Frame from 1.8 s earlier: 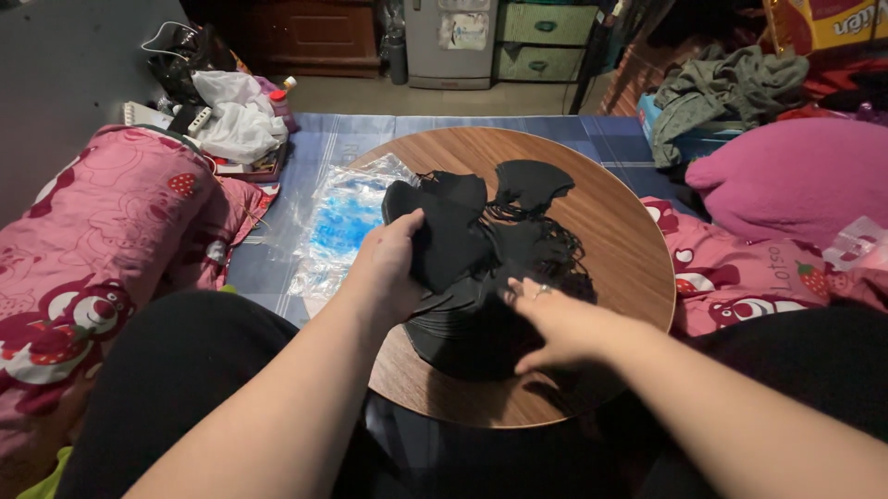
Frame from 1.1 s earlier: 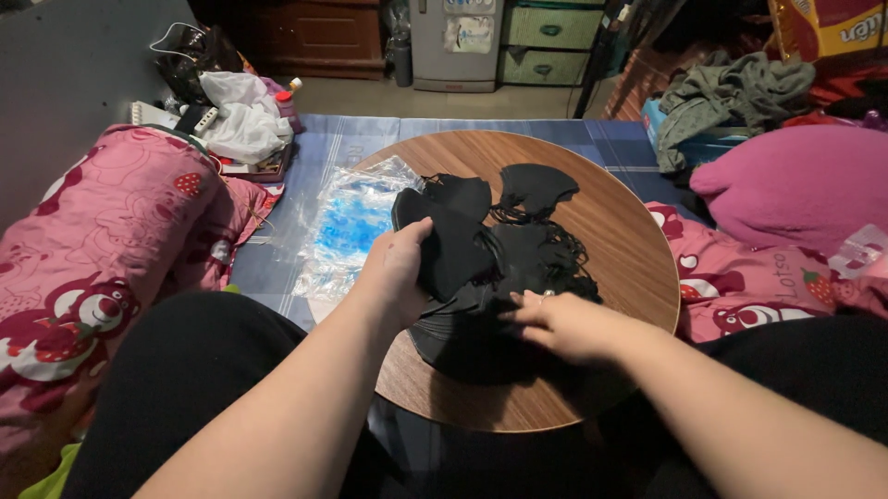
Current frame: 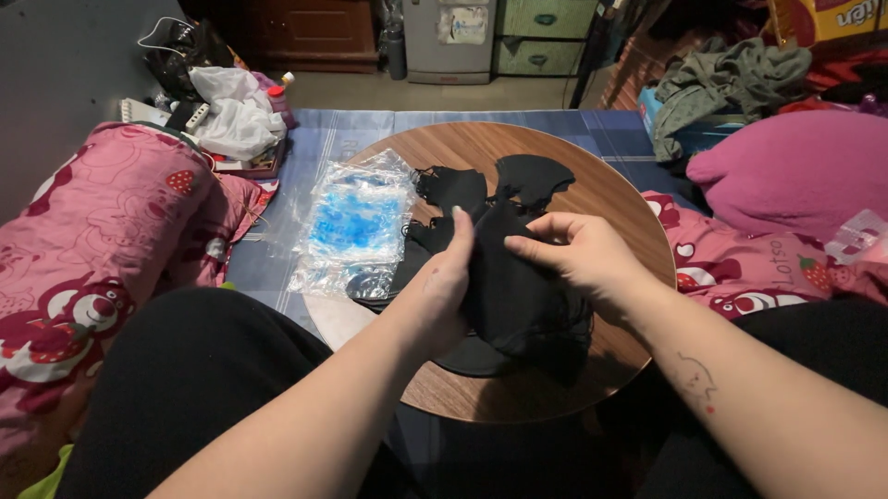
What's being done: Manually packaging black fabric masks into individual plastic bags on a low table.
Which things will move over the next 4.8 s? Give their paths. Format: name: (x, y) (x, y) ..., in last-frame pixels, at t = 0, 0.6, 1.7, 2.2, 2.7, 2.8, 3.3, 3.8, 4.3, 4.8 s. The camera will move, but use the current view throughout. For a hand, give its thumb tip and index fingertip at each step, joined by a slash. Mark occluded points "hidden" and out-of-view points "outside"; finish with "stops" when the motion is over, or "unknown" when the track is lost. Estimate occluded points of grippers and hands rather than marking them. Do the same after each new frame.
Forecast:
stack of black fabric masks: (497, 277) (507, 286) (493, 289) (488, 291) (440, 241) (435, 238) (437, 240) (437, 241) (420, 238) (460, 261)
black fabric mask: hidden hidden hidden hidden hidden hidden (542, 331) (539, 333) (528, 249) (495, 267)
left hand: (480, 190)/(528, 240) (536, 217)/(552, 256) (517, 238)/(523, 275) (518, 240)/(508, 271) (448, 198)/(434, 222) (443, 197)/(431, 221) (442, 201)/(428, 222) (442, 204)/(425, 227) (420, 205)/(409, 225) (505, 242)/(498, 249)
right hand: (507, 245)/(517, 239) (498, 255)/(511, 245) (502, 261)/(493, 238) (509, 350)/(487, 229) (532, 359)/(517, 263) (526, 372)/(507, 282) (506, 373)/(500, 293) (517, 344)/(504, 292) (533, 231)/(532, 224) (494, 253)/(495, 231)

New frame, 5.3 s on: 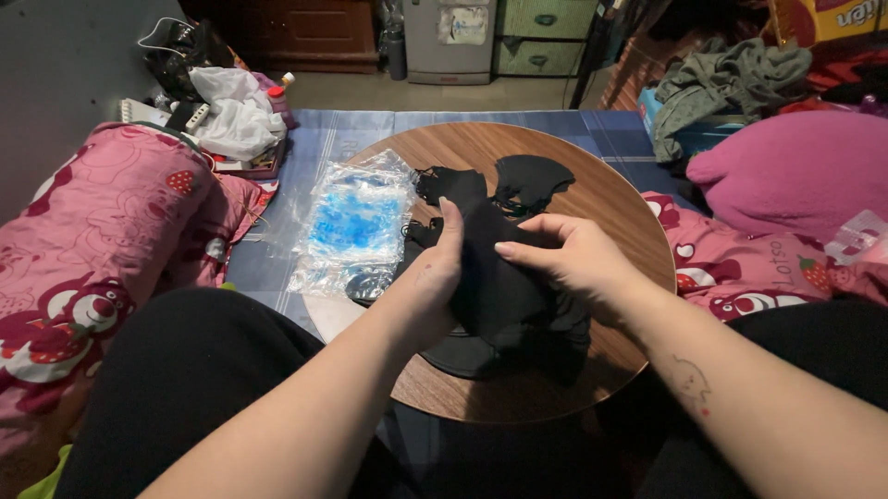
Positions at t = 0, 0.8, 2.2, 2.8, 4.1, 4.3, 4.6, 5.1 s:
stack of black fabric masks: (495, 272) (493, 277) (418, 243) (494, 285) (501, 281) (494, 270) (502, 283) (505, 290)
left hand: (475, 175)/(515, 238) (522, 240)/(512, 256) (407, 214)/(400, 231) (492, 217)/(509, 255) (528, 242)/(523, 259) (505, 232)/(501, 253) (519, 242)/(514, 266) (397, 290)/(380, 282)
right hand: (496, 256)/(504, 240) (501, 261)/(510, 231) (517, 258)/(520, 251) (497, 263)/(506, 255) (501, 250)/(505, 244) (519, 276)/(527, 273) (513, 252)/(501, 257) (500, 278)/(507, 278)

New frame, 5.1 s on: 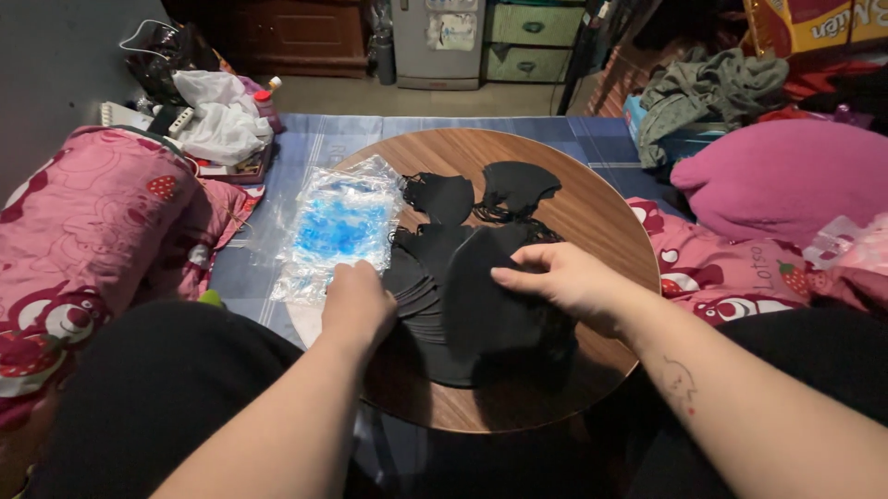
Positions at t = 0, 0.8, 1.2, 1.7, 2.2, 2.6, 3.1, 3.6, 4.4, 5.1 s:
stack of black fabric masks: (488, 295) (489, 302) (482, 312) (460, 337) (473, 340) (514, 300) (538, 215) (531, 225) (511, 249) (512, 244)
pile of clear plastic bags with blue print: (340, 230) (343, 234) (346, 251) (353, 273) (362, 277) (361, 273) (340, 277) stops
clear plastic bag with blue print: hidden hidden hidden hidden hidden (400, 307) (441, 243) (452, 232) (452, 215) (463, 206)
left hand: (382, 296)/(366, 288) (364, 298)/(372, 302) (414, 265)/(402, 265) (424, 284)/(417, 284) (384, 322)/(378, 306) (377, 316)/(372, 300) (397, 209)/(431, 245) (444, 228)/(443, 240) (452, 242)/(419, 216) (437, 239)/(405, 212)
right hand: (484, 283)/(491, 284) (488, 285)/(494, 288) (487, 306)/(491, 290) (460, 335)/(463, 319) (472, 329)/(469, 315) (517, 290)/(514, 283) (553, 190)/(553, 199) (546, 196)/(545, 207) (513, 227)/(522, 242) (517, 215)/(523, 231)

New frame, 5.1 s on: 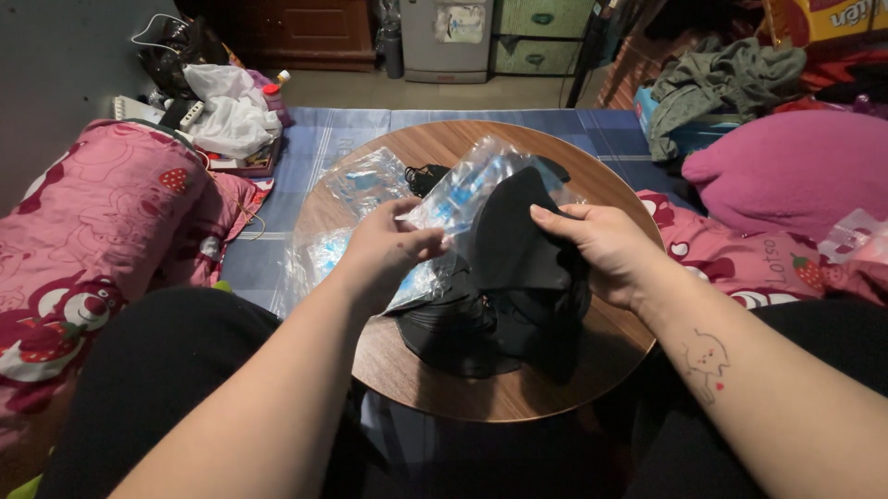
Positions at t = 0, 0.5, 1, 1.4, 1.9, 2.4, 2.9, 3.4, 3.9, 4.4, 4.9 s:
stack of black fabric masks: (522, 236) (518, 238) (517, 237) (516, 238) (498, 249) (500, 270) (500, 275) (509, 289) (521, 266) (521, 273) (521, 283)
clear plastic bag with blue print: (472, 197) (471, 198) (469, 198) (482, 180) (450, 231) (393, 253) (433, 297) (443, 289) (449, 265) (449, 268) (448, 280)
left hand: (446, 230)/(414, 204) (436, 223)/(413, 198) (442, 223)/(415, 193) (433, 215)/(408, 199) (405, 175)/(395, 228) (381, 226)/(365, 192) (440, 248)/(469, 188) (432, 241)/(443, 199) (449, 245)/(437, 210) (429, 227)/(427, 206) (432, 232)/(427, 234)
right hand: (527, 206)/(532, 222) (522, 213)/(528, 226) (523, 209)/(529, 225) (519, 224)/(533, 221) (521, 252)/(514, 238) (520, 262)/(517, 249) (519, 250)/(504, 242) (505, 257)/(504, 262) (516, 239)/(525, 245) (512, 244)/(524, 253) (509, 256)/(521, 260)

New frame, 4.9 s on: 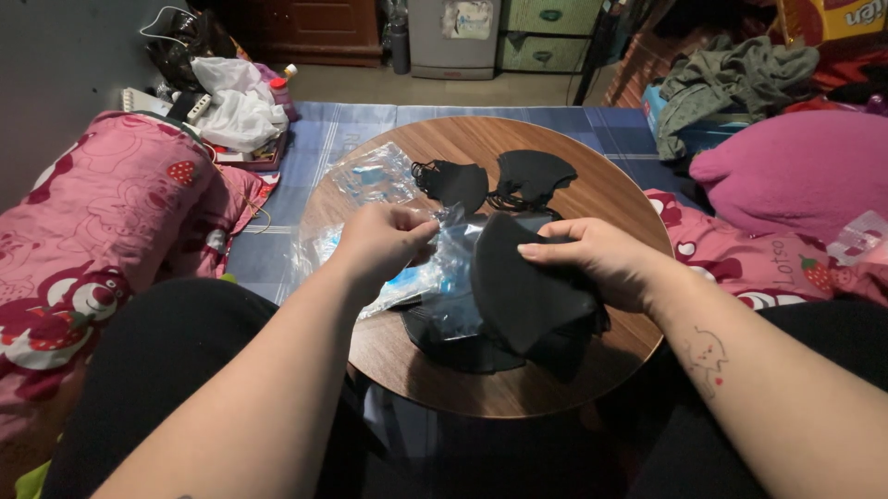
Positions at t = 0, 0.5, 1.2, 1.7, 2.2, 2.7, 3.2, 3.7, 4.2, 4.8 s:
stack of black fabric masks: (527, 281) (528, 306) (531, 325) (536, 326) (533, 336) (545, 307) (552, 286) (537, 287) (499, 295) (494, 297)
clear plastic bag with blue print: (454, 277) (452, 287) (454, 298) (456, 295) (454, 299) (460, 276) (480, 253) (479, 229) (474, 229) (474, 240)
left hand: (438, 228)/(433, 231) (425, 249)/(426, 256) (394, 241)/(399, 251) (406, 220)/(438, 193) (465, 259)/(454, 256) (443, 220)/(423, 254) (451, 219)/(449, 226) (446, 196)/(452, 196) (460, 210)/(464, 206) (467, 217)/(473, 241)
right hand: (516, 254)/(528, 258) (509, 284)/(520, 283) (507, 313)/(518, 306) (512, 312)/(523, 307) (504, 330)/(511, 322) (522, 296)/(531, 294) (539, 273)/(546, 270) (533, 275)/(540, 271) (502, 294)/(510, 278) (500, 306)/(505, 289)

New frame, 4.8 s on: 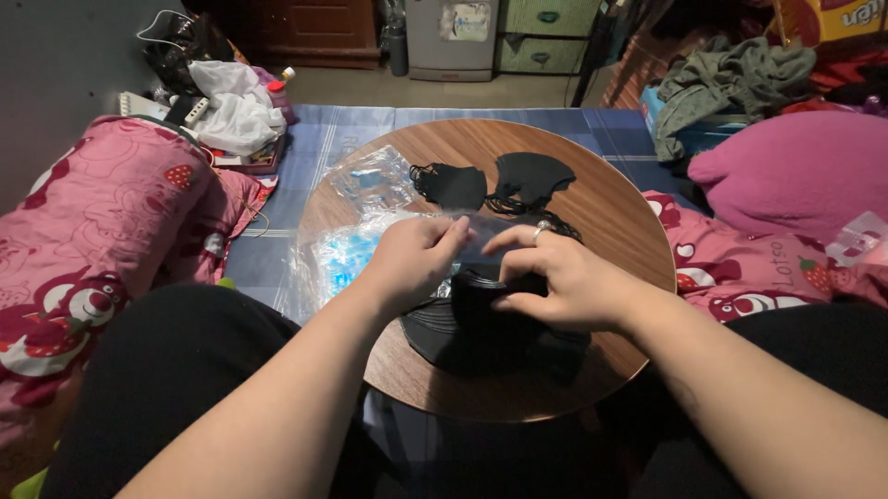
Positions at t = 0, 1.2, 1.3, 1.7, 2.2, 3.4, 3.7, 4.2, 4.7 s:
stack of black fabric masks: (493, 299) (517, 269) (520, 269) (524, 267) (529, 261) (524, 248) (511, 232) (508, 235) (512, 248)
clear plastic bag with blue print: (472, 243) (465, 248) (465, 249) (478, 248) (491, 245) (489, 227) (486, 232) (494, 238) (507, 244)
left hand: (465, 219)/(471, 243) (483, 219)/(499, 207) (486, 224)/(503, 212) (491, 236)/(508, 220) (502, 228)/(517, 216) (530, 250)/(539, 230) (548, 266)/(560, 238) (602, 316)/(616, 285) (453, 210)/(432, 209)
right hand: (499, 309)/(503, 292) (519, 235)/(509, 259) (523, 236)/(512, 259) (523, 233)/(515, 253) (522, 237)/(514, 254) (513, 227)/(503, 243) (516, 227)/(511, 239) (511, 231)/(517, 232) (498, 254)/(505, 234)

